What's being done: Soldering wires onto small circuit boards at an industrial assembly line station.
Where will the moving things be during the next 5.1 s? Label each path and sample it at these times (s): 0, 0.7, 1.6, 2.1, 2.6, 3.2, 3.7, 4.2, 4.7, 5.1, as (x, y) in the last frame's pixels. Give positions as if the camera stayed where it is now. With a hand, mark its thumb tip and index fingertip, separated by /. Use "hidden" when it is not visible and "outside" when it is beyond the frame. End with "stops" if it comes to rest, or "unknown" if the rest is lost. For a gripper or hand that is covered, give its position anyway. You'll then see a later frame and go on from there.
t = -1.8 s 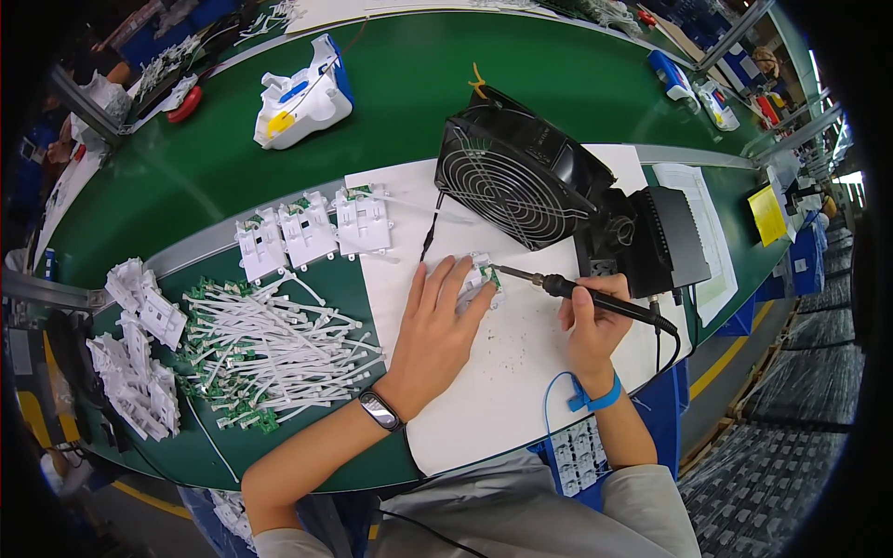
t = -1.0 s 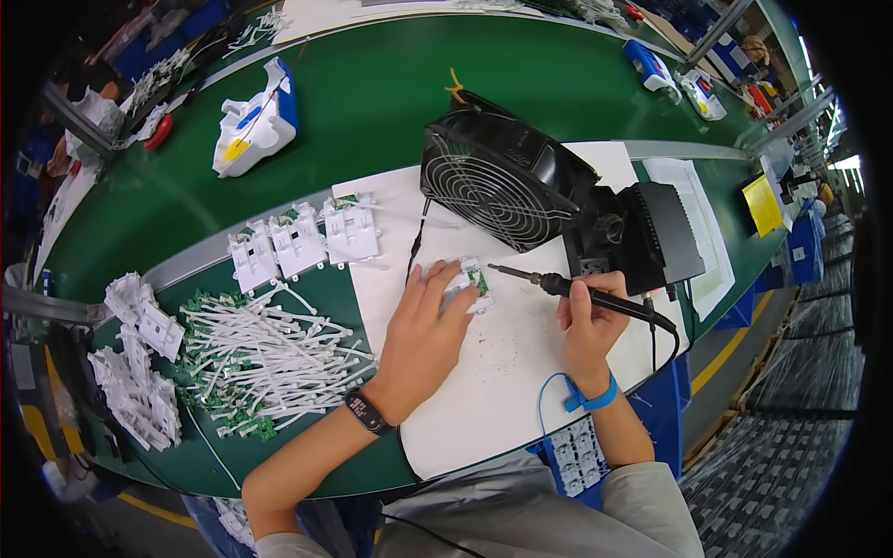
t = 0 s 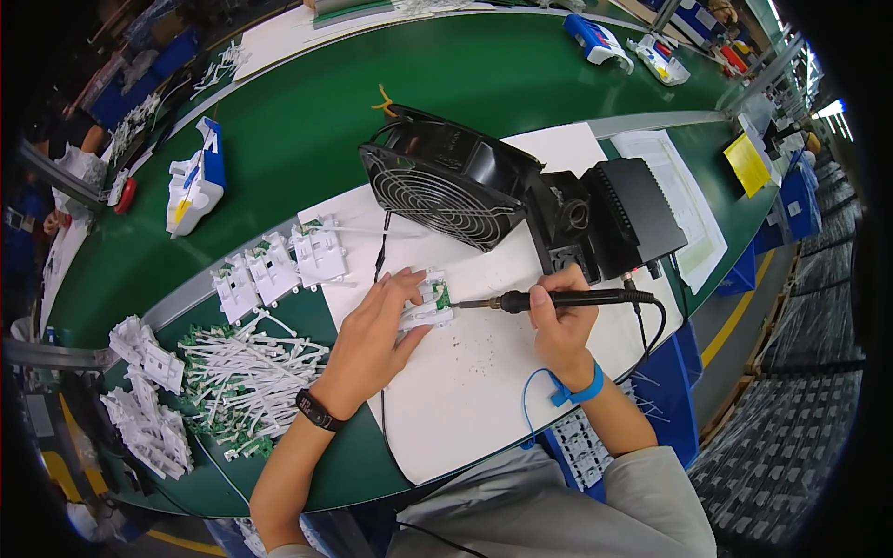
black soldering iron: (537, 300) (555, 291) (524, 293) (517, 293) (520, 296) (518, 293) (542, 295) stops
white plastic housing with green circuit board: (426, 301) (428, 297) (438, 290) stops
left hand: (423, 327)/(419, 287) (429, 337)/(425, 299) (453, 332)/(431, 298) stops
right hand: (528, 287)/(537, 292) (554, 278)/(560, 281) (527, 292)/(532, 286) (518, 296)/(523, 287) (521, 294)/(525, 286) (515, 297)/(521, 285) (548, 289)/(551, 284) stops

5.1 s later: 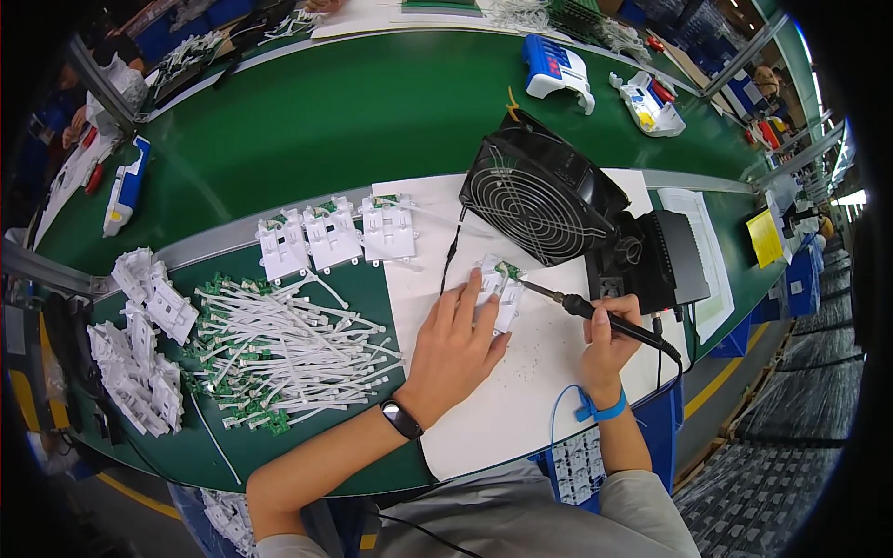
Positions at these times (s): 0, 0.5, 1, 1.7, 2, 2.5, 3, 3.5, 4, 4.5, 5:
black soldering iron: (593, 314) (681, 326) (647, 255) (652, 271) stops
white plastic housing with green circuit board: (498, 290) (497, 291) (496, 292) (349, 240) (233, 235) (243, 249) stops
white plastic housing: (173, 314) (173, 314) (173, 314) (173, 314) (173, 314) (173, 314) (173, 314) (176, 303) (147, 300) (133, 334) (184, 363)
small green circuit board with white wire: hidden hidden hidden hidden hidden hidden hidden hidden hidden (233, 346) (262, 261)
right hand: (594, 306)/(597, 308) (697, 328)/(692, 330) (640, 250)/(650, 246) (612, 310)/(614, 297) (594, 333)/(588, 327) (584, 336)/(577, 332) (581, 340)/(574, 336) (360, 495)/(351, 482) (273, 344)/(274, 335) (228, 350)/(236, 341) (266, 268)/(264, 269)

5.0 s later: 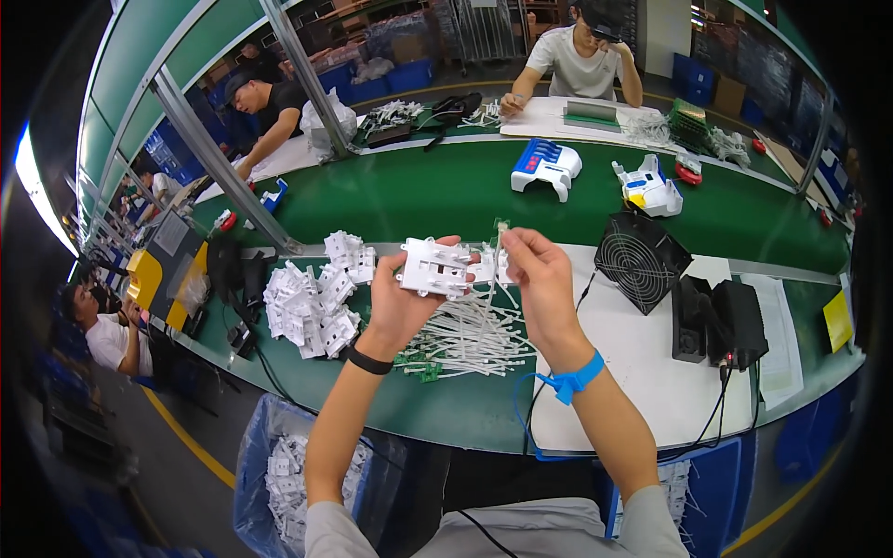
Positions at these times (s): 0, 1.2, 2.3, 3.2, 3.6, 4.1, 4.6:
black soldering iron: (717, 321) (717, 321) (717, 321) (717, 321) (708, 317) (729, 353) (723, 359)
white plastic housing: (435, 266) (484, 270) (477, 297) (596, 336) (607, 325) stops
small green circuit board with white wire: (500, 234) (501, 277) (490, 278) (600, 327) (609, 331) (616, 325) (618, 328)
left hand: (404, 249)/(454, 236) (440, 255)/(481, 241) (488, 282)/(485, 263) (598, 326)/(596, 297) (604, 333)/(608, 301) (605, 327)/(610, 308) (610, 356)/(608, 305)
right hand: (503, 236)/(497, 240) (504, 267)/(490, 285) (526, 266)/(517, 289) (654, 359)/(659, 362) (702, 318)/(707, 310) (737, 360)/(739, 354) (736, 353)/(733, 358)

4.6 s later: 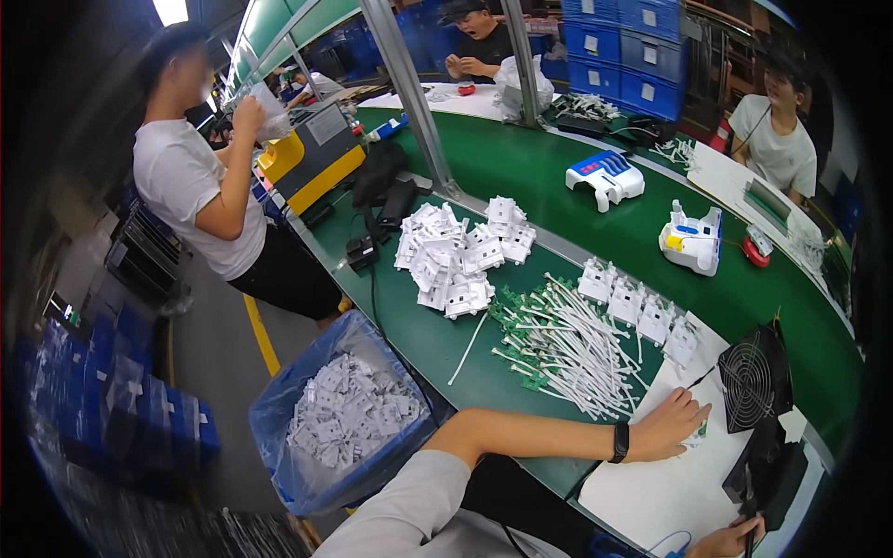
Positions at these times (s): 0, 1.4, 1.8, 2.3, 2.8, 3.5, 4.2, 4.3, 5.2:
black soldering iron: (751, 513) (739, 464) (732, 458) (731, 458) (732, 463) (736, 462) (743, 469) (743, 468) (728, 459)
small green circuit board with white wire: (700, 430) (701, 423) (703, 418) (702, 419) (704, 421) (703, 424) (719, 424) (718, 424) (712, 422)
left hand: (678, 451)/(706, 405) (662, 437)/(686, 431) (663, 437)/(686, 430) (665, 435)/(689, 426) (663, 437)/(691, 425) (660, 436)/(690, 425) (683, 454)/(701, 424) (680, 455)/(699, 426) (669, 466)/(687, 439)
right hand: (762, 515)/(756, 518) (721, 470)/(726, 472) (712, 470)/(719, 472) (715, 469)/(720, 473) (716, 474)/(718, 480) (716, 468)/(715, 478) (724, 477)/(730, 481) (724, 477)/(729, 481) (717, 466)/(714, 481)

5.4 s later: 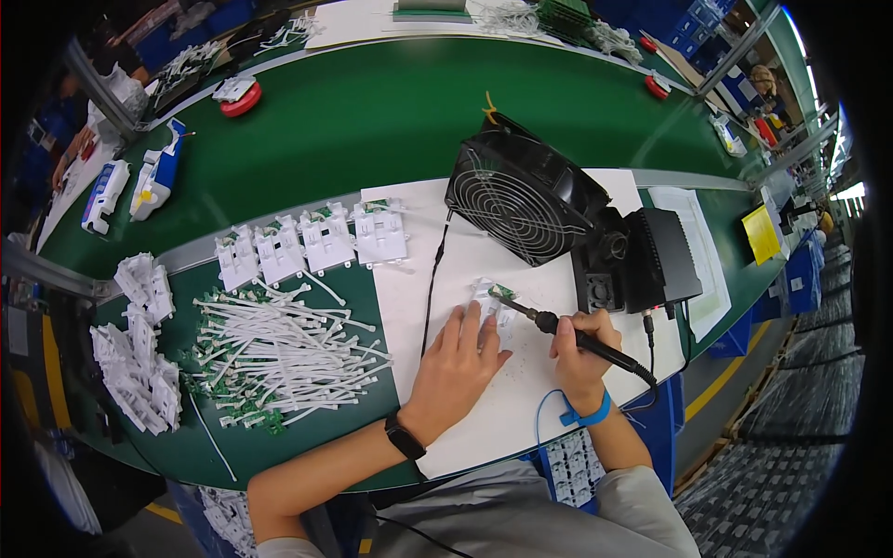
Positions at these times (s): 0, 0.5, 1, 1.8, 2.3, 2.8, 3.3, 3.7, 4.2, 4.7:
black soldering iron: (565, 331) (566, 329) (585, 330) (587, 329) (671, 327) (634, 262) (636, 265) (637, 262) (637, 273) (637, 273)
white plastic housing: (491, 308) (493, 306) (493, 307) (492, 307) (483, 309) (455, 312) (391, 288) (387, 298) stops
small green circuit board with white wire: (501, 293) (502, 292) (502, 292) (502, 292) (490, 290) (458, 285) (387, 265) stops
left hand: (502, 353)/(488, 318) (504, 352)/(489, 317) (503, 352)/(488, 317) (504, 352)/(488, 318) (491, 349)/(474, 315) (468, 339)/(445, 310) (420, 308)/(387, 294) (482, 404)/(462, 351) outside outside/(702, 511)
right hand: (560, 315)/(571, 330) (557, 317)/(569, 328) (582, 312)/(589, 330) (585, 311)/(592, 329) (683, 311)/(672, 329) (622, 255)/(626, 248) (626, 258)/(626, 248) (625, 259)/(627, 242) (607, 285)/(636, 250) (592, 287)/(630, 251)

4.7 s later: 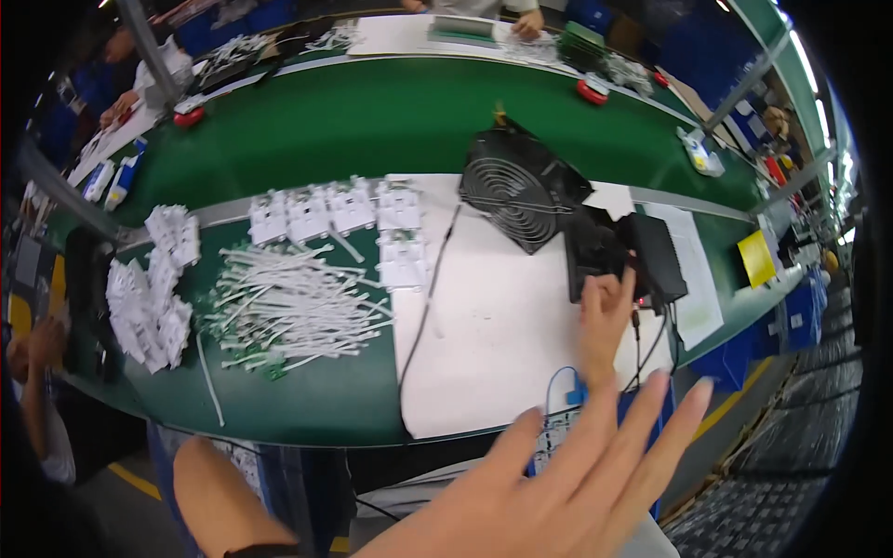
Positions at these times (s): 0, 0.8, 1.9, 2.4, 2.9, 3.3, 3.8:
white plastic housing: (173, 328) (173, 328) (187, 329) (182, 327) (163, 324) (181, 292) (151, 287)
small green circuit board with white wire: hidden hidden (237, 278) (304, 136) (266, 166) (213, 251) (212, 261)
left hand: (572, 478)/(684, 376) (200, 333)/(163, 302) (207, 326)/(185, 294) (203, 321)/(174, 298) (180, 307)/(168, 290) (155, 276)/(181, 237) (157, 277)/(138, 237)
right hand: (589, 277)/(625, 249) (447, 373)/(478, 387) (241, 284)/(232, 279) (295, 149)/(277, 128) (262, 178)/(253, 159) (224, 251)/(214, 238) (216, 251)/(218, 255)

